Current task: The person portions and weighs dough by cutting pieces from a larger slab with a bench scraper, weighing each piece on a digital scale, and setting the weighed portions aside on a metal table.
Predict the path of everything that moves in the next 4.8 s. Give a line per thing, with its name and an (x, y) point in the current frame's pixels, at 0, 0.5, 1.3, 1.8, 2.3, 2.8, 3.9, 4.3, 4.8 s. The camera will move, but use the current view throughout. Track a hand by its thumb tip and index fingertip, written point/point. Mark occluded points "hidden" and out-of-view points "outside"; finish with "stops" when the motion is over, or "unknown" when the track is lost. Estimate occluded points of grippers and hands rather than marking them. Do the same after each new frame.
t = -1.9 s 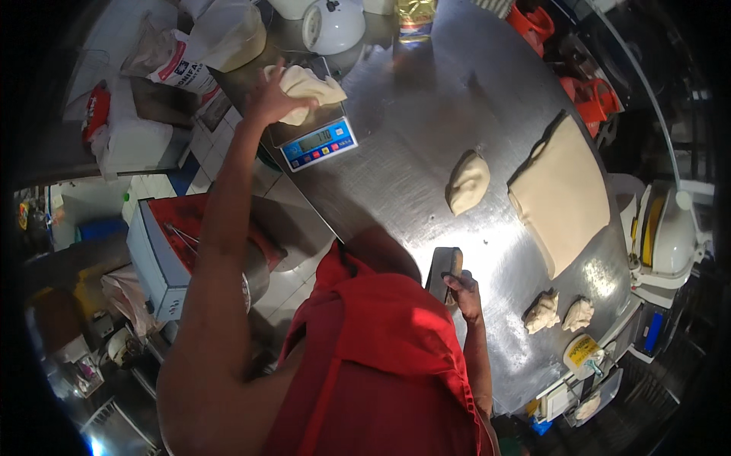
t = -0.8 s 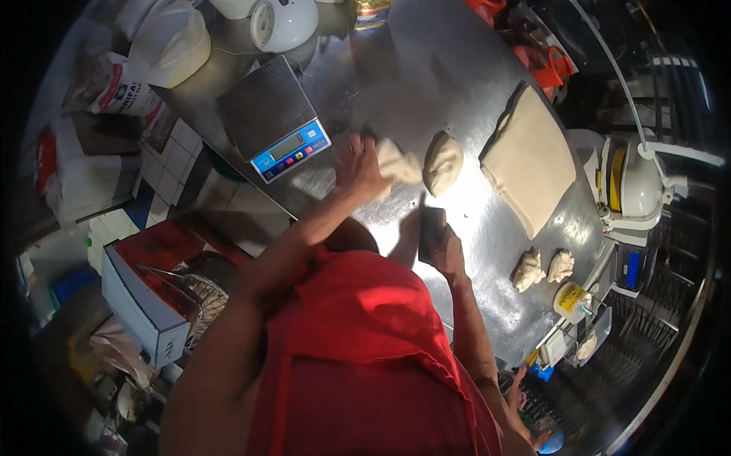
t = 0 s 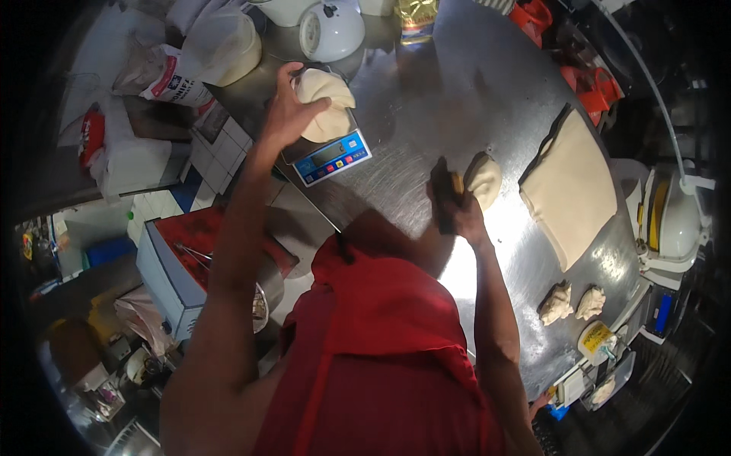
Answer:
bench scraper with wooden handle: (447, 194) (471, 274) (470, 275) (462, 219) (443, 192) (453, 220) (465, 260) (465, 262) (469, 251)
folded lump of dough: (324, 104) (314, 111) (314, 111) (314, 111) (314, 111) (314, 111) (314, 111) (299, 105) (357, 107)
small dough scrap: hidden (442, 195) (445, 198) (434, 198) (428, 201) (442, 197) stops
left hand: (325, 105)/(298, 70) (424, 199)/(414, 190) (436, 198)/(444, 194) (434, 202)/(437, 190) (426, 201)/(425, 193) (301, 102)/(302, 83) (324, 101)/(290, 67) (302, 104)/(284, 88) (364, 104)/(375, 98)
right hand: (445, 204)/(451, 193) (481, 275)/(472, 272) (477, 273)/(469, 270) (457, 234)/(468, 228) (439, 207)/(450, 204) (452, 231)/(458, 216) (464, 265)/(466, 256) stops

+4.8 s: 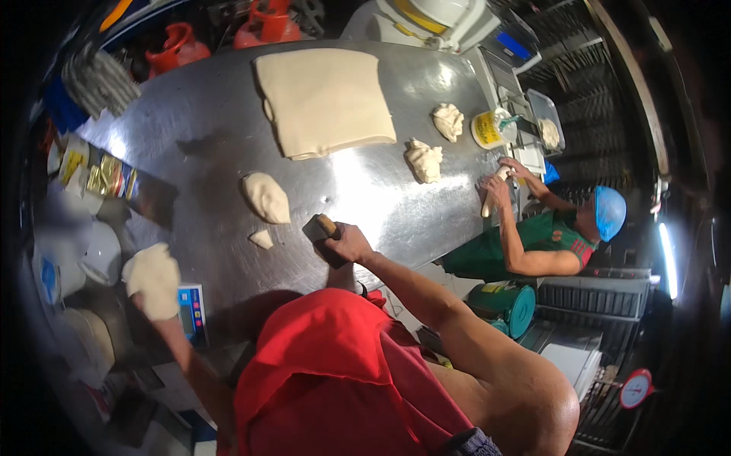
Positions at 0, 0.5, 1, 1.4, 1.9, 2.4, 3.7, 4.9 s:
bench scraper with wooden handle: (321, 230) (306, 232) (369, 237) (372, 236) (375, 237) (366, 180) (368, 222) (365, 208)
folded lump of dough: (153, 278) (469, 186) (434, 188) stops
oval lump of dough: (266, 197) (266, 197) (266, 197) (251, 188) (294, 165) hidden (328, 251) (137, 338)
small dough scrap: (262, 238) (262, 238) (241, 243) hidden hidden hidden hidden hidden
left hand: (152, 272)/(153, 257) (467, 201)/(459, 168) (259, 223)/(229, 247) (264, 187)/(231, 199) (290, 184)/(276, 159) (297, 153)/(278, 140) (313, 260)/(302, 242) (131, 325)/(118, 330)
right hand: (326, 241)/(329, 231) (320, 244)/(314, 235) (375, 241)/(373, 240) (377, 242)/(376, 241) (377, 239)/(379, 240) (361, 183)/(364, 180) (370, 229)/(375, 222) (372, 214)/(377, 210)

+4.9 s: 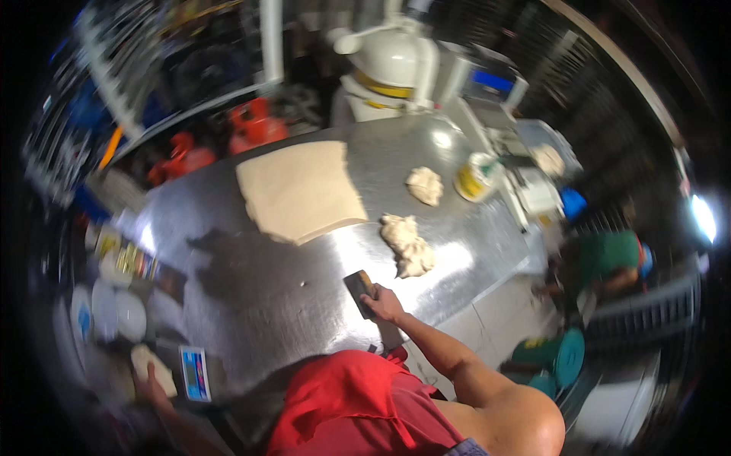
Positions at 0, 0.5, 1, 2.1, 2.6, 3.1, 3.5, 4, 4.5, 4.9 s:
bench scraper with wooden handle: (361, 291) (369, 294) (372, 293) (308, 215) (271, 157) (263, 189) (311, 297) (324, 304) stops
wedge of dough: hidden hidden hidden hidden hidden (239, 187) (159, 304) (158, 348) stops
left hand: (152, 361)/(141, 362) (180, 340)/(172, 336) (289, 336)/(299, 345) (278, 169)/(261, 156) (266, 178)/(259, 170) (250, 193)/(247, 191) (170, 302)/(162, 292) (170, 343)/(156, 334) (179, 345)/(158, 332) (168, 336)/(145, 325)
right hand: (365, 295)/(374, 292) (368, 296)/(381, 300) (372, 294)/(380, 297) (308, 215)/(310, 194) (264, 149)/(267, 143) (259, 195)/(261, 182) (309, 298)/(312, 280) (324, 307)/(330, 295) stops

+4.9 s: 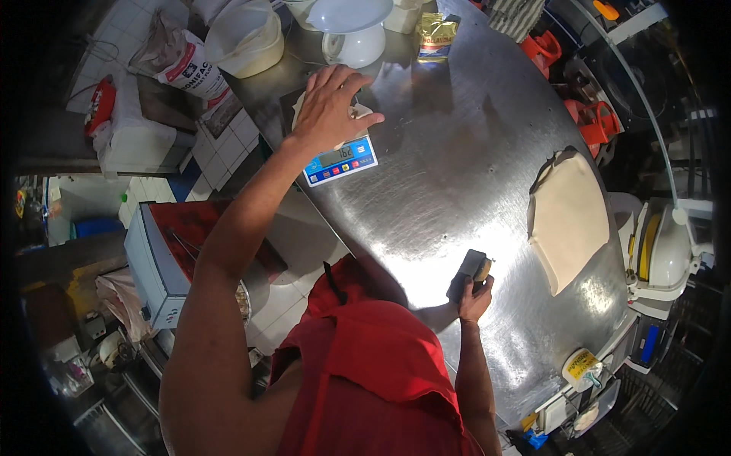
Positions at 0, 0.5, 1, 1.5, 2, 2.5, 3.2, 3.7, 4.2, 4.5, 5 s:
bench scraper with wooden handle: (471, 275) (469, 275) (468, 276) (469, 270) (431, 199) (450, 262) (452, 259) (452, 259) (447, 232) (437, 213) (444, 247)
oval lump of dough: (304, 111) (304, 111) (304, 111) (304, 111) (304, 111) (304, 111) (304, 111) (304, 111) (304, 111) (304, 111) (333, 99)
wedge of dough: (360, 116) (360, 116) (359, 119) (428, 184) (417, 206) (351, 122) (347, 126) (347, 126) (347, 126) (347, 126) (345, 118)
left hand: (375, 118)/(370, 80) (376, 96)/(368, 59) (363, 122)/(354, 86) (416, 177)/(416, 161) (420, 210)/(418, 198) (354, 124)/(355, 102) (326, 95)/(313, 72) (352, 120)/(346, 102) (429, 211)/(428, 208) (421, 209)/(424, 200) (347, 131)/(341, 92)
right hand: (470, 277)/(481, 275) (469, 277)/(480, 275) (469, 278)/(481, 274) (466, 273)/(474, 270) (434, 217)/(444, 209) (446, 268)/(452, 258) (454, 260)/(455, 255) (452, 261)/(456, 254) (441, 238)/(456, 235) (431, 224)/(447, 220) (437, 260)/(447, 255)

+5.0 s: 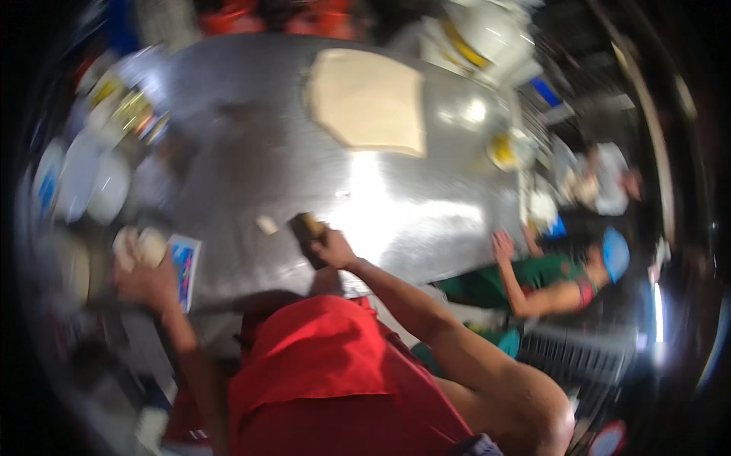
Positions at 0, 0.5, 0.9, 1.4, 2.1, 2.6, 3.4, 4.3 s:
bench scraper with wooden handle: (308, 234) (301, 237) (304, 238) (306, 240) (389, 264) (395, 264) (369, 65) (363, 186)
oval lump of dough: (132, 247) (118, 261) (91, 273) (169, 213) (439, 198) stops
left hand: (163, 252)/(131, 236) (105, 253)/(92, 253) (91, 257)/(82, 253) (159, 205)/(133, 178) (435, 209)/(445, 192) (268, 229)/(263, 207) (344, 77)/(342, 59) (340, 95)/(345, 58)
right hand: (315, 248)/(318, 235) (307, 246)/(312, 234) (307, 244)/(311, 236) (309, 253)/(307, 244) (395, 278)/(389, 271) (397, 270)/(394, 266) (371, 69)/(381, 48) (359, 186)/(353, 184)

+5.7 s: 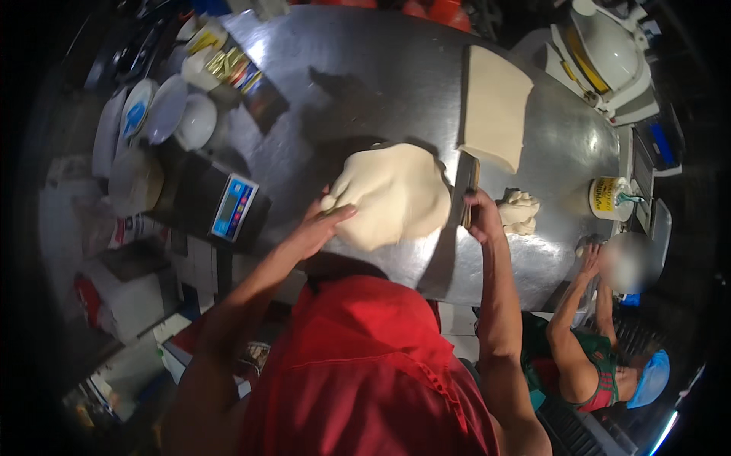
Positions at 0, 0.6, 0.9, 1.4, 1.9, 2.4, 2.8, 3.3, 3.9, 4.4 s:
bench scraper with wooden handle: (468, 189) (407, 176) (361, 183) (324, 204) (332, 198) (361, 222) (371, 238) (342, 197) (333, 203) (335, 205)
broad flat piece of dough: (391, 194) (356, 210) (363, 197) (377, 192) stops
triangular chunk of dough: hidden hidden hidden (321, 223) (202, 181) (202, 181) (196, 190) stops
small strip of dough: hidden hidden hidden hidden hidden hidden hidden (332, 213) (232, 210) (206, 214)
left hand: (357, 220)/(340, 185) (345, 230)/(341, 203) (330, 234)/(314, 204) (326, 242)/(307, 216) (205, 195)/(181, 171) (204, 187)/(180, 167) (343, 193)/(332, 181) (331, 219)/(326, 217) (235, 219)/(230, 205) (214, 228)/(198, 212)
right hand: (464, 203)/(458, 192) (411, 165)/(400, 163) (362, 188)/(369, 175) (334, 217)/(340, 211) (336, 213)/(342, 204) (359, 227)/(358, 219) (369, 252)/(370, 239) (339, 210)/(354, 197) (336, 219)/(347, 203) (335, 214)/(345, 203)

